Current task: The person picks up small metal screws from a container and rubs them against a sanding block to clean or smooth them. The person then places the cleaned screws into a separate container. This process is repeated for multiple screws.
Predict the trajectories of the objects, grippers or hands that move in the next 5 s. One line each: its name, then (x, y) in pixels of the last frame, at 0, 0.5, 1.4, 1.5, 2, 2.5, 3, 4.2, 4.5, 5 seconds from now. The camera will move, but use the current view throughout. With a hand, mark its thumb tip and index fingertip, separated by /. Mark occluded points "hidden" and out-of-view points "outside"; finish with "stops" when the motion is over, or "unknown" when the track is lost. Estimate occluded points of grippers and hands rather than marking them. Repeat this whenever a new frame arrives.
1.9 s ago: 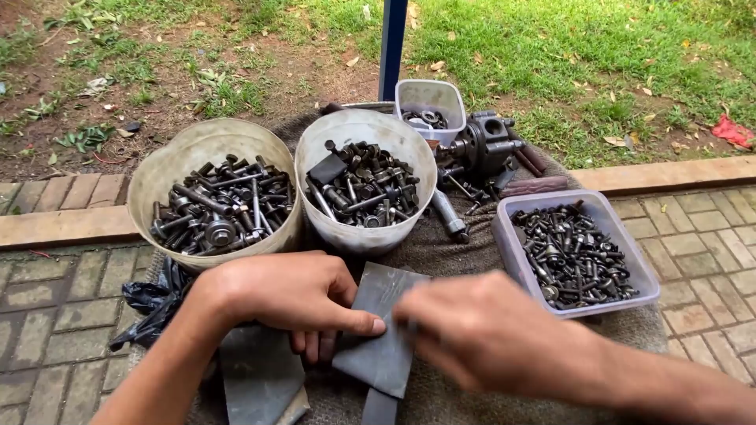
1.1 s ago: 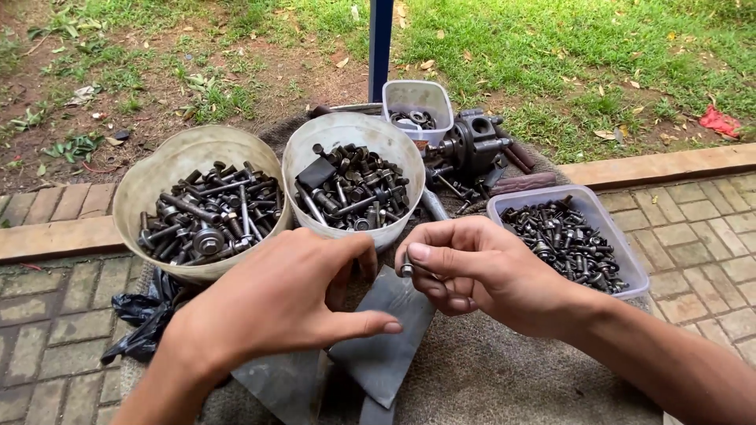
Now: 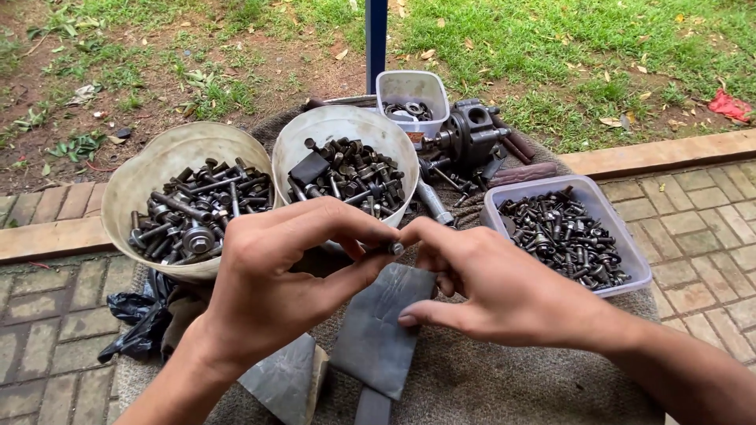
small metal bolt: (396, 248) (387, 237) (389, 234) (386, 233) (371, 220) (388, 239) (385, 243) (398, 274) (401, 282) (402, 283)
folded gray sandpaper: (383, 329) (450, 221) (417, 244) (414, 242) (456, 216) (458, 243) (438, 262) (442, 329) (450, 293) (449, 296)
left hand: (390, 252)/(391, 237) (393, 248)/(383, 235) (392, 251)/(390, 227) (389, 249)/(386, 229) (379, 229)/(366, 207) (387, 248)/(380, 231) (381, 245)/(391, 232) (400, 288)/(398, 289) (401, 290)/(395, 292) (401, 292)/(392, 291)
right hand: (400, 323)/(397, 257) (454, 200)/(463, 188) (416, 254)/(415, 193) (414, 253)/(417, 222) (427, 234)/(417, 192) (445, 300)/(426, 261) (431, 318)/(396, 276) (453, 389)/(404, 355) (467, 359)/(411, 314) (464, 364)/(410, 314)

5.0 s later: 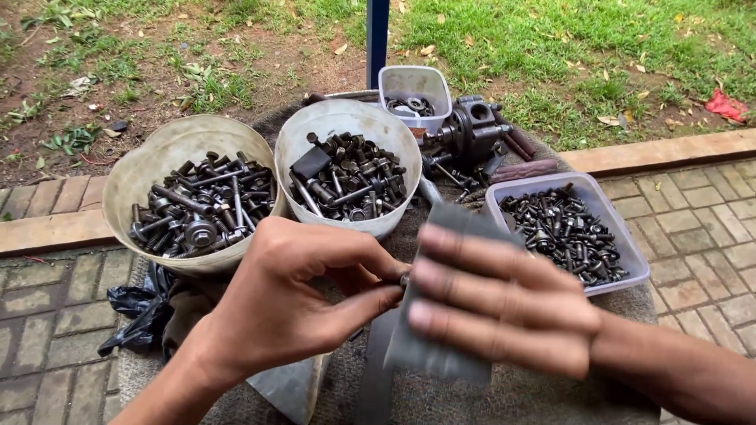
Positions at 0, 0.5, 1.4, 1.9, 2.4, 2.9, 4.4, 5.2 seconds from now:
folded gray sandpaper: (452, 293) (455, 286) (442, 330) (443, 338) (449, 340) (448, 337) (449, 316) (457, 291)
left hand: (403, 289)/(394, 288) (404, 286)/(405, 284) (403, 288)/(401, 288) (404, 290)/(396, 292) (404, 295)/(390, 296) (400, 294)/(380, 297) (401, 301)/(383, 300) (401, 302)/(380, 306)
right hand: (466, 361)/(412, 311) (458, 342)/(414, 300) (469, 392)/(396, 362) (463, 403)/(400, 374) (465, 396)/(404, 376) (464, 393)/(406, 375) (466, 389)/(410, 341) (456, 349)/(413, 310)

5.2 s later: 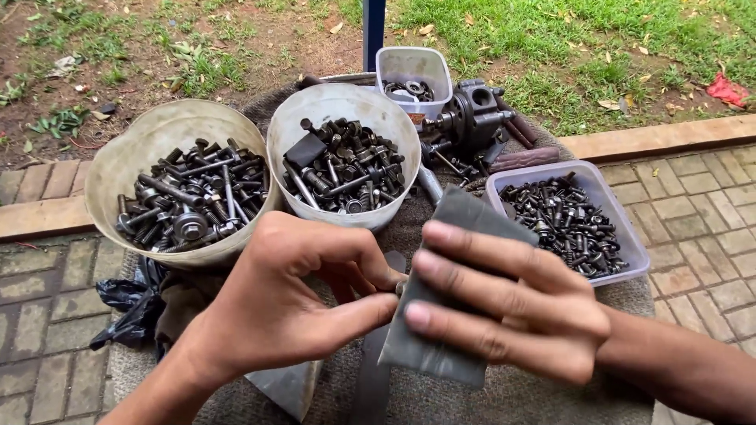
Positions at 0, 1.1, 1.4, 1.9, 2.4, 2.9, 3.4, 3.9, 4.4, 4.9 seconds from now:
folded gray sandpaper: (457, 287) (436, 327) (438, 283) (440, 276) (446, 272) (445, 285) (437, 320) (432, 344) (494, 228) (451, 303)
left hand: (398, 298)/(377, 302) (399, 300)/(377, 306) (407, 297)/(380, 312) (408, 293)/(382, 309) (409, 290)/(391, 305) (410, 298)/(401, 302) (410, 294)/(387, 305) (394, 297)/(383, 308) (417, 305)/(391, 308) (401, 291)/(378, 300)
right hand: (455, 346)/(411, 306) (472, 388)/(399, 376) (448, 337)/(407, 301) (453, 332)/(406, 293) (457, 335)/(408, 292) (446, 345)/(416, 312) (443, 390)/(400, 352) (441, 399)/(386, 386) (465, 277)/(466, 230) (460, 379)/(417, 330)

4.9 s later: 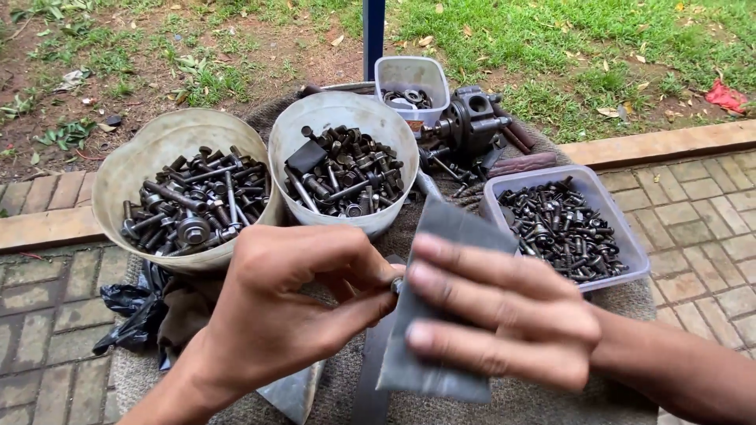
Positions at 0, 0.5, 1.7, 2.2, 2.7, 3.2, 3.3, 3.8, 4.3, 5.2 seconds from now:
small metal bolt: (397, 284) hidden hidden (404, 302) (411, 281) (416, 284) (417, 285) (422, 288) (424, 269) (419, 271)
folded gray sandpaper: (446, 299) (437, 336) (434, 343) (495, 208) (469, 231) (454, 247) (455, 246) (468, 243) (509, 229) (487, 263)
left hand: (398, 288)/(375, 296) (398, 300)/(381, 305) (401, 297)/(375, 311) (418, 308)/(383, 312) (416, 274)/(408, 276) (421, 272)/(409, 285) (422, 282)/(412, 285) (427, 303)/(418, 282) (409, 264)/(429, 248) (407, 267)/(415, 260)
right hand: (455, 374)/(412, 326) (455, 402)/(388, 381) (455, 404)/(387, 388) (473, 242)/(469, 199) (455, 278)/(455, 201) (429, 306)/(437, 216) (434, 303)/(440, 210) (447, 296)/(450, 205) (493, 268)/(481, 225) (469, 314)/(449, 282)

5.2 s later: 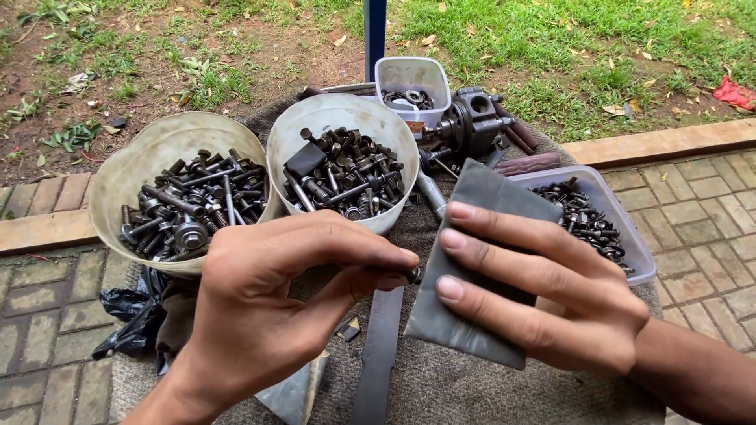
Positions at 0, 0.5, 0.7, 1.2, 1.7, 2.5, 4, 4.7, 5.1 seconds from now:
folded gray sandpaper: (482, 264) (473, 264) (469, 274) (471, 272) (474, 264) (497, 249) (462, 312) (461, 308) (491, 266)
left hand: (399, 269)/(407, 263) (394, 265)/(403, 261) (393, 267)/(402, 264) (396, 272)/(405, 269) (394, 269)/(403, 266) (397, 273)/(403, 271) (394, 277)/(402, 279) (396, 275)/(402, 274) (386, 272)/(399, 267)
right hand: (464, 317)/(443, 284) (457, 316)/(434, 281) (474, 350)/(429, 291) (479, 343)/(430, 290) (461, 316)/(426, 280) (470, 303)/(460, 266) (472, 398)/(421, 345) (473, 397)/(422, 335) (480, 332)/(450, 292)

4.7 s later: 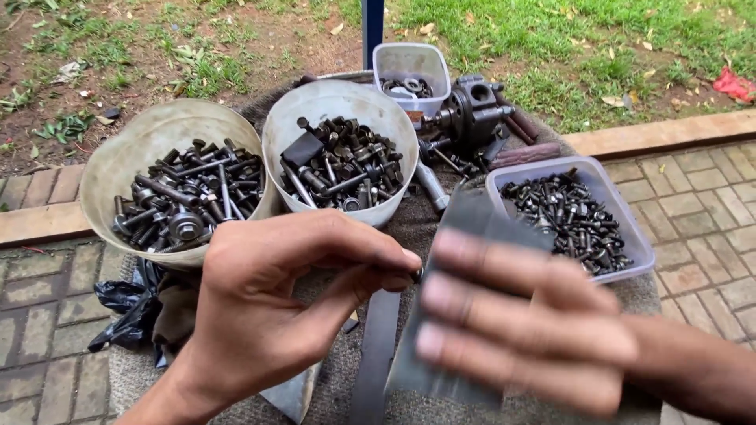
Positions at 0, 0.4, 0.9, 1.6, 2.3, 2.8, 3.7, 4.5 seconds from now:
folded gray sandpaper: (467, 301) (498, 258) (473, 276) (479, 261) (464, 278) (472, 270) (480, 257) (458, 323)
left hand: (401, 267)/(408, 266) (391, 264)/(404, 258) (404, 269)/(401, 268) (389, 263)/(404, 269) (393, 268)/(394, 265) (396, 266)/(399, 267) (353, 254)/(396, 258) (381, 252)/(402, 269)
right hand: (479, 389)/(427, 328) (486, 325)/(456, 285) (470, 351)/(426, 302) (466, 320)/(434, 277) (484, 347)/(420, 301) (470, 339)/(426, 290) (448, 301)/(436, 264) (461, 395)/(413, 362)

